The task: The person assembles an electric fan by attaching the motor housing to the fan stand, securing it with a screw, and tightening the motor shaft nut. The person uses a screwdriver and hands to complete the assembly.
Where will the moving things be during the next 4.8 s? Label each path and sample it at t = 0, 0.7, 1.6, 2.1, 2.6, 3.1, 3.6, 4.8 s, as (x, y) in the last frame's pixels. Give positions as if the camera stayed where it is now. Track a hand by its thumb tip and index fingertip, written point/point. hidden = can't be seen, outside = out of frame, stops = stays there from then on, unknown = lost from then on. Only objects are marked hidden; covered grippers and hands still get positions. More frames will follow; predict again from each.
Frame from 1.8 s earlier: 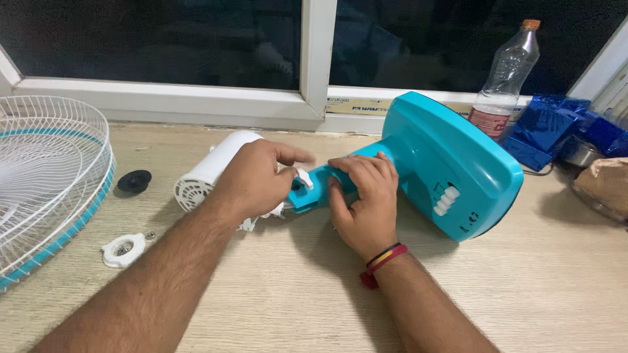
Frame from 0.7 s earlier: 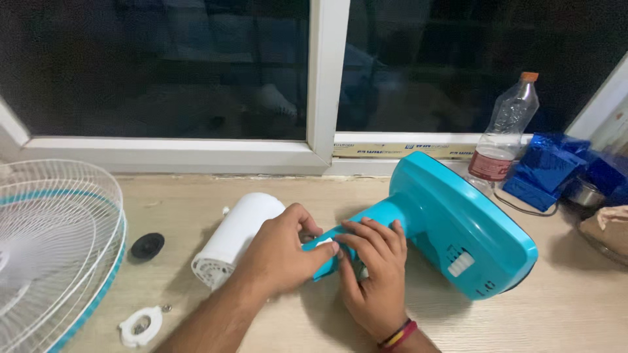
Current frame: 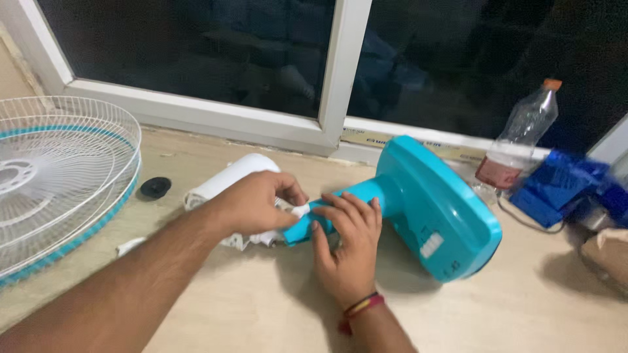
white fan motor housing: (231, 183) (231, 183) (236, 209) (248, 198) (250, 195) (250, 194) (250, 193) (245, 193)
white wing screw knob: (300, 210) (298, 209) (292, 209) (293, 215) (292, 214) (288, 213) (289, 210) (287, 222)
left hand: (295, 222)/(300, 211) (301, 225)/(300, 201) (271, 180)/(281, 171) (253, 207)/(256, 186) (245, 205)/(255, 190) stops
right hand: (316, 228)/(316, 214) (318, 231)/(310, 222) (303, 234)/(290, 215) (295, 234)/(296, 192) (300, 236)/(307, 194) (294, 248)/(307, 193) (297, 241)/(297, 195) (298, 218)/(281, 213)

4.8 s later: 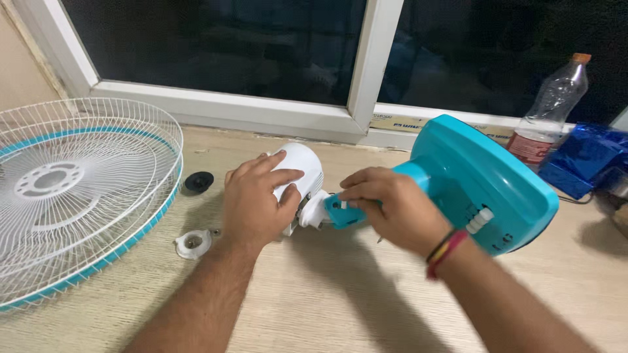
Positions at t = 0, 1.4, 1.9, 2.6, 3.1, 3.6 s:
white fan motor housing: (292, 178) (287, 164) stops
white wing screw knob: (344, 203) (340, 190) (350, 201) (341, 195) (339, 194) hidden
right hand: (355, 199)/(338, 195) (335, 202)/(333, 189) (348, 205)/(331, 205) (333, 209)/(331, 192) (329, 202)/(318, 188) (334, 203)/(329, 200)

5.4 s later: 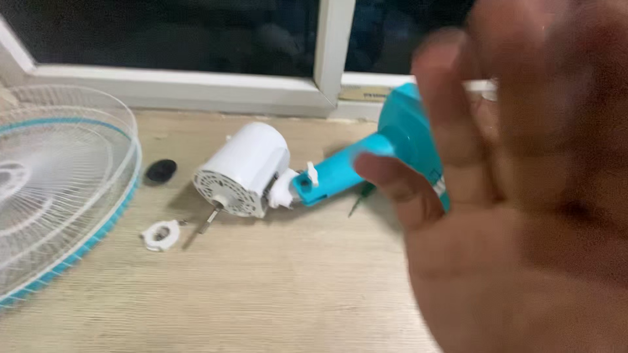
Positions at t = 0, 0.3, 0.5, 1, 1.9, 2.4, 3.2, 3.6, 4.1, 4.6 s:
white fan motor housing: (243, 171) (243, 171) (243, 171) (243, 171) (243, 171) (243, 171) (227, 162) (236, 161) (249, 157) (250, 158)
white wing screw knob: (312, 175) (312, 175) (312, 175) (312, 175) (312, 175) (301, 163) (302, 173) (312, 161) (323, 148) (323, 148)
right hand: (537, 175)/(494, 110) (403, 158)/(383, 62) (294, 163)/(305, 67) (220, 291)/(227, 178) (340, 216)/(337, 169) (319, 196)/(303, 185) (304, 169)/(321, 169) (306, 163)/(310, 156) (326, 204)/(331, 202) (280, 225)/(280, 220)

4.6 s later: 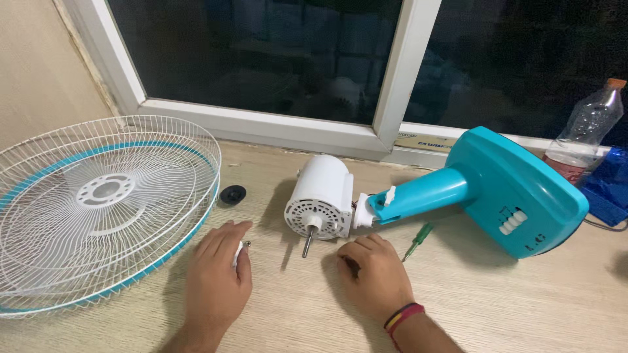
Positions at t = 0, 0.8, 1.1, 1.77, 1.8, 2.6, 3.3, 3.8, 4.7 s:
left hand: (243, 249)/(246, 222) (217, 254)/(226, 232) (233, 248)/(232, 246) (223, 248)/(224, 248) (221, 249)/(223, 249) (235, 266)/(239, 259) (320, 232)/(307, 238) (319, 238)/(317, 256) (335, 250)/(335, 262)
right hand: (342, 262)/(342, 257) (332, 264)/(337, 244) (332, 263)/(336, 240) (335, 261)/(338, 242) (336, 260)/(340, 244) (247, 264)/(244, 252) (395, 241)/(388, 235) (381, 242)/(382, 234) (356, 246)/(356, 246)

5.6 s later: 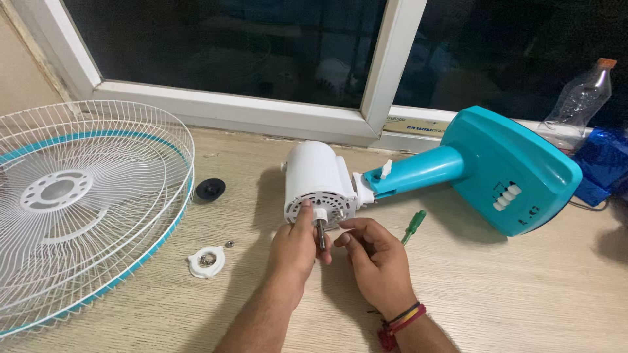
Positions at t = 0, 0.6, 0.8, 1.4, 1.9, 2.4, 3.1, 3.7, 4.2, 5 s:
left hand: (306, 203)/(325, 243) (331, 236)/(327, 265) (325, 237)/(326, 260) (317, 232)/(319, 257) (319, 235)/(325, 254) (322, 239)/(324, 260) (322, 242)/(317, 252) (321, 237)/(319, 252) (323, 237)/(316, 258) (330, 245)/(319, 257)
right hand: (345, 240)/(341, 230) (343, 237)/(336, 228) (337, 228)/(325, 209) (333, 212)/(320, 192) (329, 209)/(317, 193) (330, 207)/(318, 192) (332, 207)/(320, 191) (327, 205)/(337, 202) (322, 208)/(327, 204) (337, 224)/(335, 219)

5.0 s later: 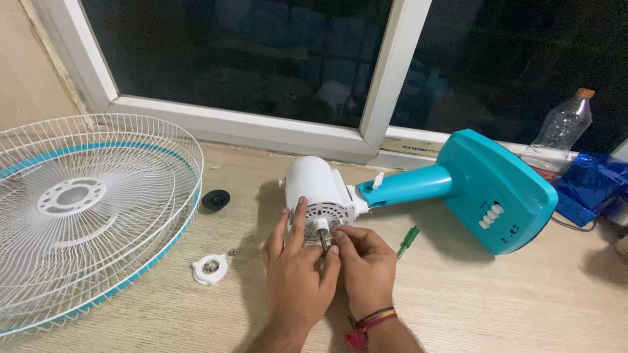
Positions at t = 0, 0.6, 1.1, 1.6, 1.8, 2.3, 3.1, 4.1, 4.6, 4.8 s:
white fan motor housing: (316, 196) (320, 197) (320, 195) (327, 202) (355, 183) (476, 71) outside (382, 59) (392, 72) (388, 73)
teal fan stand with base: (473, 189) (473, 189) (473, 189) (477, 193) (506, 197) (497, 214) (425, 213) (359, 258) stops
left hand: (332, 253)/(321, 265) (321, 252)/(317, 259) (302, 252)/(286, 205) (325, 227)/(299, 194) (349, 197)/(319, 167) (486, 116)/(398, 94) (461, 120)/(430, 100) (324, 141)/(320, 104) (382, 39)/(394, 16) (382, 32)/(391, 17)
right hand: (338, 234)/(337, 229) (345, 240)/(339, 239) (335, 234)/(324, 251) (335, 219)/(349, 233) (364, 199)/(376, 212) (521, 84)/(535, 103) (583, 1)/(592, 34) (389, 92)/(392, 117) (390, 100)/(385, 129) (395, 104)/(391, 132)

